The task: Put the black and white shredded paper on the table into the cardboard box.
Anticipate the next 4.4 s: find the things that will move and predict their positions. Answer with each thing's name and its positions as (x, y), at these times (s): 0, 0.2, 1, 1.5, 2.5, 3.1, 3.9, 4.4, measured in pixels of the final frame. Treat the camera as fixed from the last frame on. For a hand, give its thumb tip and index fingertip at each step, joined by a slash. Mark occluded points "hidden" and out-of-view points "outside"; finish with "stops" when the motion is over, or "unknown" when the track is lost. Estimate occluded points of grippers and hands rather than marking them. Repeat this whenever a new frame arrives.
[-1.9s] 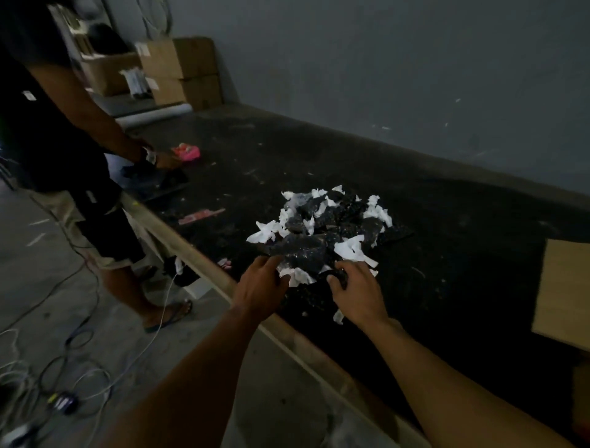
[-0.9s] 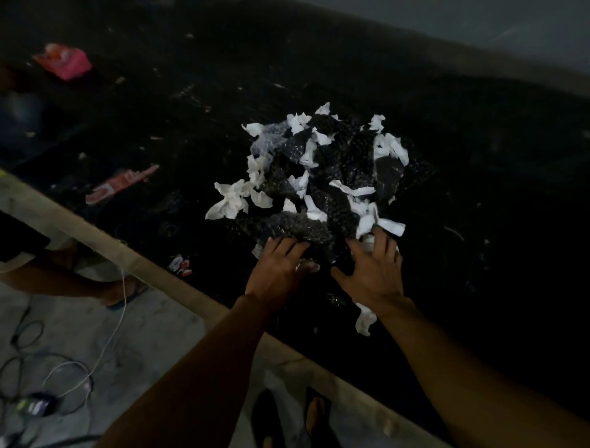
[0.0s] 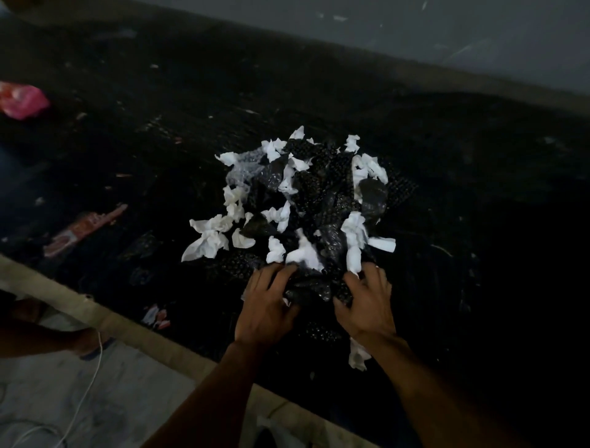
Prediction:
handful of black and white shredded paper: (281, 275) (275, 276) (284, 277) (304, 273) (278, 185) (589, 168) outside outside
handful of black and white shredded paper: (346, 268) (343, 274) (349, 273) (354, 280) (412, 199) outside hidden outside
left hand: (299, 300)/(293, 266) (290, 289)/(279, 255) (282, 290)/(284, 255) (312, 288)/(302, 275) (297, 187)/(286, 210) (571, 165)/(580, 152) outside outside
right hand: (333, 296)/(344, 282) (351, 292)/(347, 270) (345, 275)/(354, 270) (336, 302)/(351, 282) (415, 199)/(430, 197) outside unknown

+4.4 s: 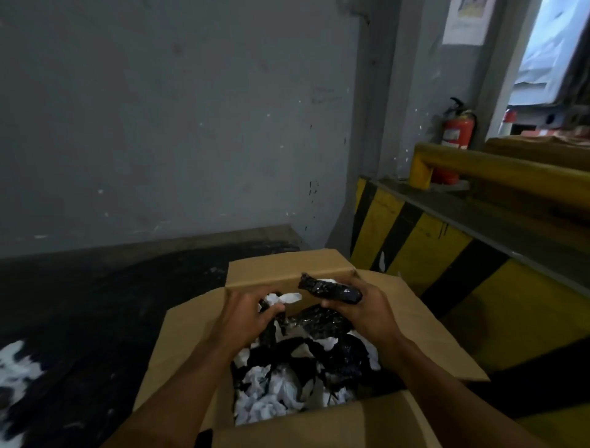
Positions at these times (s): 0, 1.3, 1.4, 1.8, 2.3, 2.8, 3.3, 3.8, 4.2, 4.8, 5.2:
handful of black and white shredded paper: (277, 305) (257, 342) (247, 349) hidden hidden hidden hidden hidden hidden hidden hidden
handful of black and white shredded paper: (327, 297) (317, 328) (295, 345) hidden hidden hidden hidden hidden hidden hidden hidden
left hand: (284, 304)/(282, 290) (245, 331)/(250, 326) (228, 340)/(232, 325) outside/(3, 398) outside outside outside outside outside outside outside
right hand: (323, 306)/(330, 287) (324, 315)/(323, 302) (307, 323)/(304, 308) (123, 372)/(128, 347) outside outside outside outside outside outside outside/(16, 428)

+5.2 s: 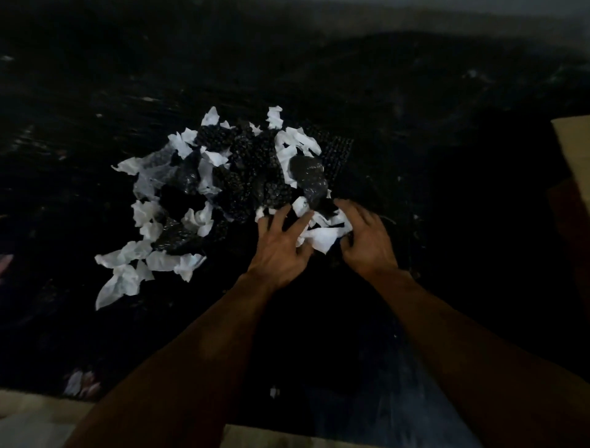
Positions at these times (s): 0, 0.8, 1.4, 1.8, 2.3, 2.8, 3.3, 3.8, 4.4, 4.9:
handful of white and black paper scraps: (290, 236) (285, 253) (285, 263) (268, 255) (283, 211) outside outside outside outside outside
handful of black and white shredded paper: (334, 229) (334, 236) (331, 239) (347, 248) (459, 232) outside hidden outside outside outside
left hand: (307, 240)/(308, 214) (306, 246)/(290, 247) (296, 252)/(289, 258) (284, 251)/(277, 256) (309, 218)/(302, 212) outside outside outside outside outside
right hand: (346, 238)/(340, 205) (342, 242)/(339, 216) (337, 257)/(334, 239) (349, 242)/(354, 247) (425, 208)/(464, 166) outside unknown

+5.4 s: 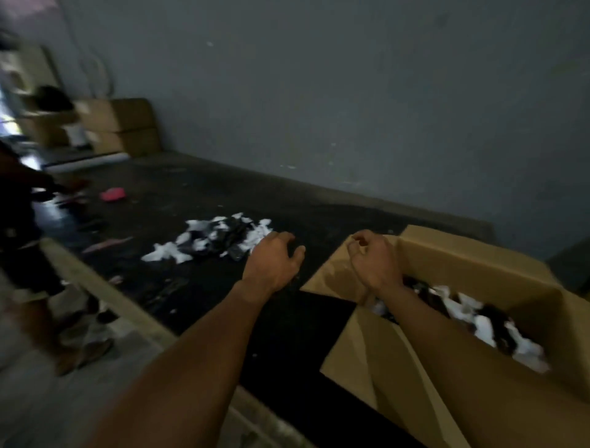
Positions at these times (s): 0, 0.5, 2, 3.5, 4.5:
handful of white and grey shredded paper: (166, 252) (166, 252) (181, 246) (186, 239) (185, 236)
handful of mostly black shredded paper: hidden (161, 244) (184, 247) (187, 243) (184, 240)
left hand: (303, 246)/(292, 237) (126, 258)/(126, 254) (178, 246)/(188, 240) (180, 241)/(185, 236) (182, 237)/(188, 230)
right hand: (350, 238)/(350, 236) (182, 243)/(187, 245) (183, 253)/(190, 253) (187, 245)/(196, 248) (188, 241)/(194, 243)

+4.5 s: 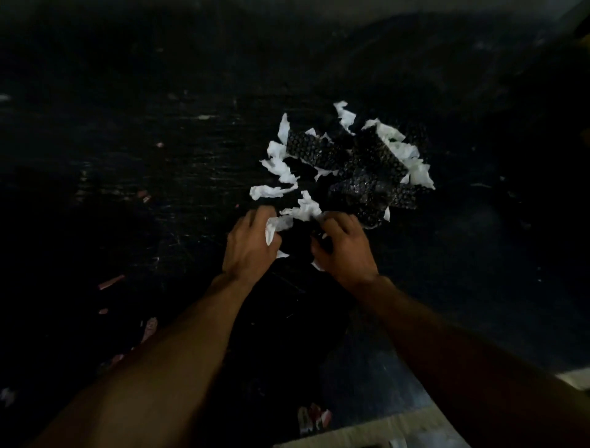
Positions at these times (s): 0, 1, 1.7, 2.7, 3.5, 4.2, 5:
handful of white and grey shredded paper: (277, 231) outside outside outside hidden hidden hidden
handful of mostly black shredded paper: (323, 242) outside outside outside hidden hidden hidden
left hand: (275, 236)/(273, 214) outside outside outside outside outside (385, 225)/(375, 172)
right hand: (315, 237)/(322, 231) outside outside outside outside outside (419, 197)/(405, 157)

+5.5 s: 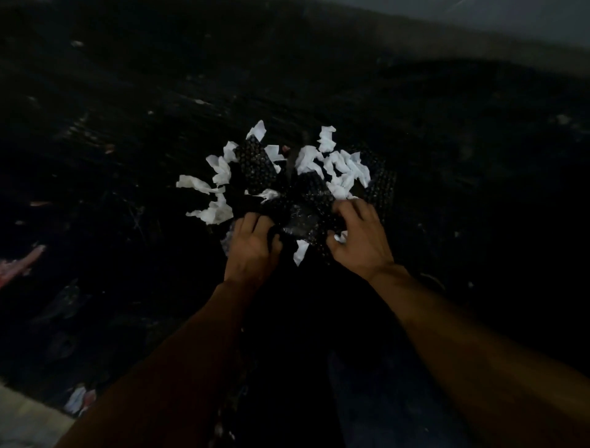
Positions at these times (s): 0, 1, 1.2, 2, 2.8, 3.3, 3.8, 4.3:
handful of black bubble-textured scraps: (272, 231) (285, 244) (286, 247) (276, 219) outside hidden hidden outside
handful of black bubble wrap and white paper: (341, 217) (344, 217) (345, 217) (369, 173) hidden hidden hidden outside
left hand: (275, 236)/(270, 228) (294, 247)/(284, 233) (294, 248)/(286, 232) (274, 214)/(277, 191) unknown
right hand: (330, 234)/(333, 208) (328, 233)/(333, 225) (333, 232)/(333, 221) (352, 195)/(360, 191) unknown

